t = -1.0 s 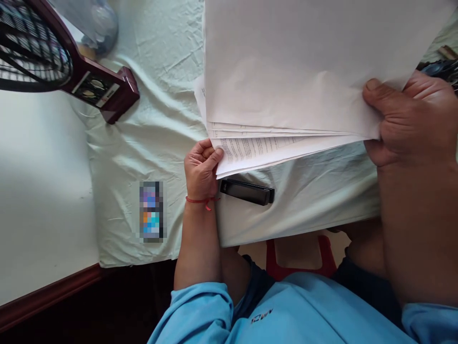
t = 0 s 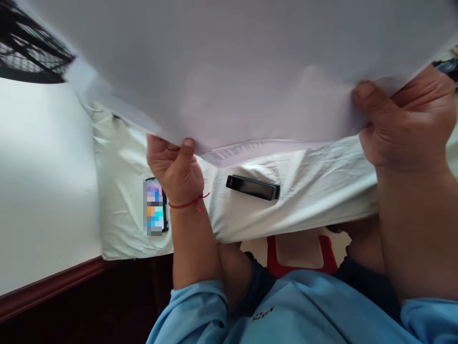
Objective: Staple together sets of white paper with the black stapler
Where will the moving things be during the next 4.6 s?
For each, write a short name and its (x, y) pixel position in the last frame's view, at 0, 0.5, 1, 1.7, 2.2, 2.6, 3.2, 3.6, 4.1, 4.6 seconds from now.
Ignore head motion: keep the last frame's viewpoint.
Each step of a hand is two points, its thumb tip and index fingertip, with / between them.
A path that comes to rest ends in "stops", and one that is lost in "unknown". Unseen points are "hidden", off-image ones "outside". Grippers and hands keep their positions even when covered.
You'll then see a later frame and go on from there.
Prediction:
stack of white paper: (265, 67) (275, 90) (279, 92) (273, 89) (276, 85) (316, 67) (320, 73) (317, 85) (315, 98) (316, 97)
black stapler: (253, 187) (253, 187) (253, 187) (253, 187) (253, 187) (253, 187) (220, 166) (215, 162) stops
left hand: (195, 138)/(176, 125) (202, 141)/(193, 134) unknown
right hand: (368, 86)/(367, 58) (328, 117)/(326, 106) (324, 124)/(334, 91) (320, 128)/(331, 95) (325, 117)/(323, 108) (344, 101)/(350, 94) (349, 105)/(353, 102) unknown

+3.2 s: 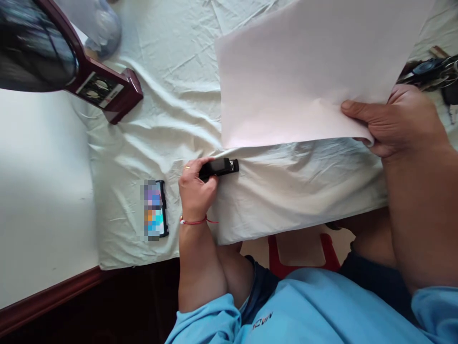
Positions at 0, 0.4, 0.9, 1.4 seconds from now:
stack of white paper: (311, 75) (310, 86) (308, 99) (309, 97)
left hand: (212, 176)/(214, 160) (209, 174)/(210, 157) (209, 161)/(214, 154) (215, 160)/(217, 155)

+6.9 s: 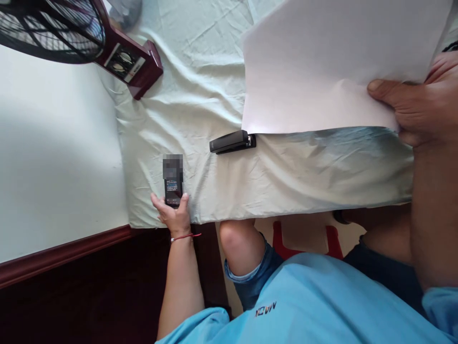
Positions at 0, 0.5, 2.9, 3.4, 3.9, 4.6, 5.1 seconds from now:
stack of white paper: (336, 62) (340, 61) (344, 60) (343, 61) (349, 39) (335, 48) (345, 35)
black stapler: (233, 142) (233, 142) (233, 142) (232, 142) (265, 156) stops
right hand: (369, 84)/(386, 99) (372, 84)/(376, 91) (373, 83)/(380, 94) (373, 79)/(380, 93) (387, 66)/(385, 63) (375, 74)/(376, 71) (386, 62)/(396, 46)

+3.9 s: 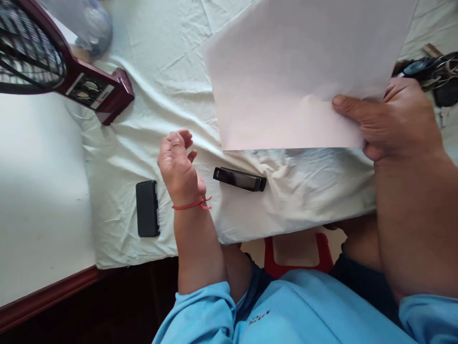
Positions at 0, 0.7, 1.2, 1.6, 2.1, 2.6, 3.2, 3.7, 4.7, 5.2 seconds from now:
stack of white paper: (301, 75) (289, 83) (295, 73) (285, 80) (289, 82) (294, 83) (296, 83) (298, 81) (275, 52) (280, 80)
left hand: (176, 133)/(194, 136) (207, 132)/(206, 141) (211, 129)/(207, 147) (205, 130)/(203, 141) (195, 124)/(206, 133) (191, 124)/(203, 134) (198, 125)/(208, 141) (197, 125)/(206, 138) (167, 127)/(193, 134) (197, 141)/(186, 133)
right hand: (335, 98)/(334, 93) (326, 104)/(327, 100) (333, 95)/(337, 82) (326, 102)/(328, 95) (327, 102)/(327, 92) (326, 102)/(328, 92) (329, 97)/(332, 86) (333, 95)/(338, 81) (336, 111)/(333, 92) (333, 114)/(332, 100)

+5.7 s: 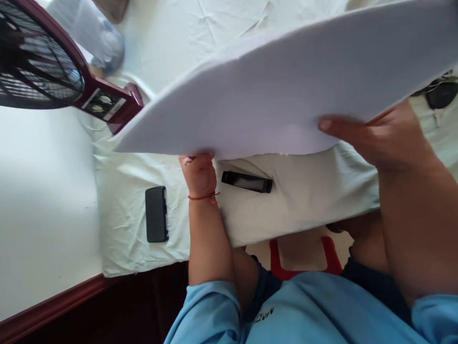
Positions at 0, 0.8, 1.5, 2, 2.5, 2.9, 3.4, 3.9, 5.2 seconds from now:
stack of white paper: (279, 96) (268, 81) (277, 107) (285, 104) (305, 76) (315, 84) (319, 65) (308, 77) (329, 73)
black stapler: (247, 182) (247, 182) (247, 182) (247, 182) (247, 182) (247, 182) (223, 160) stops
left hand: (211, 145)/(203, 146) (216, 140)/(220, 138) (233, 144)/(234, 149) (235, 145)/(233, 149) (223, 141)/(215, 142) (253, 196)/(255, 172) (217, 171)/(219, 153) (215, 169)/(218, 152) (212, 168)/(219, 154)
right hand: (323, 122)/(326, 107) (323, 120)/(319, 110) (320, 121)/(324, 133) (326, 120)/(327, 128) (338, 104)/(342, 105) (345, 106)/(345, 112) (344, 99)/(348, 92) (333, 108)/(335, 102) (365, 99)/(365, 96)

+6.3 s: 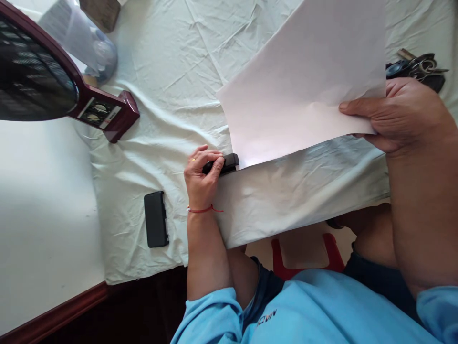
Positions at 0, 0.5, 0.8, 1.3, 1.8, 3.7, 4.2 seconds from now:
stack of white paper: (311, 88) (311, 89) (294, 80) (276, 104) (275, 95) (232, 80) (223, 105)
black stapler: (221, 165) (237, 183) stops
left hand: (223, 158)/(223, 162) (220, 158)/(231, 171) (186, 147)/(209, 146) (208, 148)/(206, 164) (203, 146)/(204, 167) (191, 152)/(191, 152) (198, 147)/(200, 145)
right hand: (339, 106)/(338, 100) (340, 93)/(342, 98) (337, 91)/(341, 74) (317, 100)/(314, 99) (314, 99)/(313, 91) (295, 118)/(300, 106) (293, 122)/(298, 118)

